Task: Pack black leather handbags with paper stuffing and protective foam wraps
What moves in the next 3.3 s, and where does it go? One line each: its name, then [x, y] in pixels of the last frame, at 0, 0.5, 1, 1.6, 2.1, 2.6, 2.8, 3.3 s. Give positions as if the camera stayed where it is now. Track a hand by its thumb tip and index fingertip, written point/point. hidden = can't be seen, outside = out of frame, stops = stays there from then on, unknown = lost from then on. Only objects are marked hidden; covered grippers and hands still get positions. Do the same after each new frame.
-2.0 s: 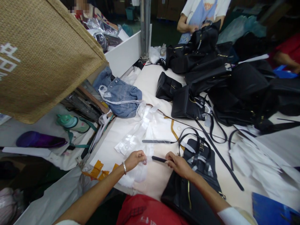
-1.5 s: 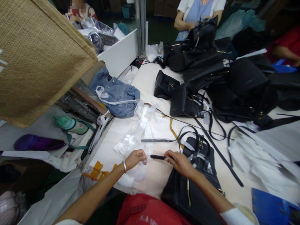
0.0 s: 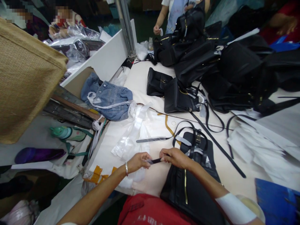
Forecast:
black leather handbag with straps: [190, 175] [192, 174] [195, 172] [195, 168] [199, 164] [200, 169] [199, 169] [203, 168]
long translucent protective strap sleeve: [142, 168] [142, 167] [149, 165] [150, 158] [156, 153] [158, 154] [157, 153] [161, 156]
left hand: [151, 167]/[151, 162] [151, 160]/[150, 159] [158, 158]/[155, 159] [162, 147]/[162, 149] [172, 141]/[172, 143] [173, 154]/[172, 148] [169, 150]/[168, 151] [176, 148]/[176, 151]
right hand: [163, 159]/[161, 160] [163, 157]/[162, 156] [161, 162]/[160, 154] [175, 149]/[175, 150] [191, 146]/[189, 148] [192, 152]/[190, 153] [189, 152]/[188, 154] [192, 153]/[188, 153]

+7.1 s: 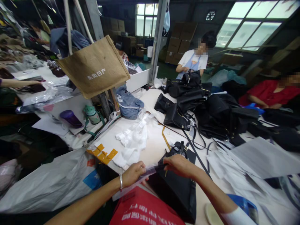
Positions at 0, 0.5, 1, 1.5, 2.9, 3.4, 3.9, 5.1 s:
black leather handbag with straps: [177, 182] [178, 181] [182, 182] [185, 180] [186, 175] [186, 173] [187, 170] [185, 169]
long translucent protective strap sleeve: [142, 176] [144, 176] [150, 173] [156, 172] [161, 161] [160, 158] [167, 156] [169, 153]
left hand: [147, 169]/[145, 171] [147, 167]/[146, 170] [150, 166]/[149, 169] [155, 166]/[154, 170] [160, 157]/[159, 159] [158, 154]/[156, 155] [165, 152]/[164, 154] [169, 150]/[167, 151]
right hand: [167, 168]/[166, 168] [163, 170]/[160, 161] [173, 165]/[170, 164] [172, 171]/[169, 165] [171, 159]/[167, 159] [173, 163]/[171, 161] [174, 158]/[172, 159] [178, 154]/[175, 153]

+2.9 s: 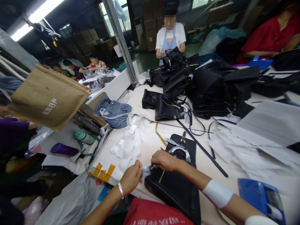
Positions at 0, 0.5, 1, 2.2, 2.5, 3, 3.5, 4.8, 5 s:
black leather handbag with straps: [175, 179] [178, 175] [179, 171] [179, 169] [180, 168] [183, 167] stops
long translucent protective strap sleeve: [145, 171] [145, 167] [153, 161] [158, 156] [162, 155] [162, 152] [159, 158] stops
left hand: [141, 168]/[141, 171] [142, 164]/[141, 165] [151, 158]/[150, 160] [157, 153]/[156, 154] [159, 152]/[158, 154] [160, 148]/[159, 151] [165, 150]/[163, 152] [164, 162]/[162, 162] [165, 160]/[163, 161]
right hand: [156, 165]/[154, 165] [160, 168]/[161, 165] [160, 163]/[161, 163] [169, 153]/[167, 153] [172, 151]/[171, 151] [169, 154]/[167, 154] [165, 154]/[165, 154] [169, 159]/[168, 158] [173, 158]/[172, 158]

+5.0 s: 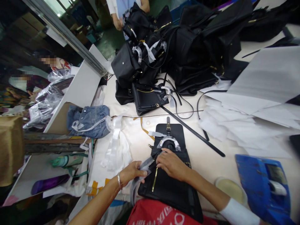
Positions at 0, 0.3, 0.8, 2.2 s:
long translucent protective strap sleeve: [142, 171] [143, 171] [144, 169] [153, 163]
left hand: [148, 175]/[148, 173] [147, 171]/[149, 172] [148, 165]/[147, 168] [161, 155]/[160, 157]
right hand: [158, 167]/[157, 166] [159, 167]/[159, 168] [159, 161]/[157, 160] [166, 149]/[164, 149]

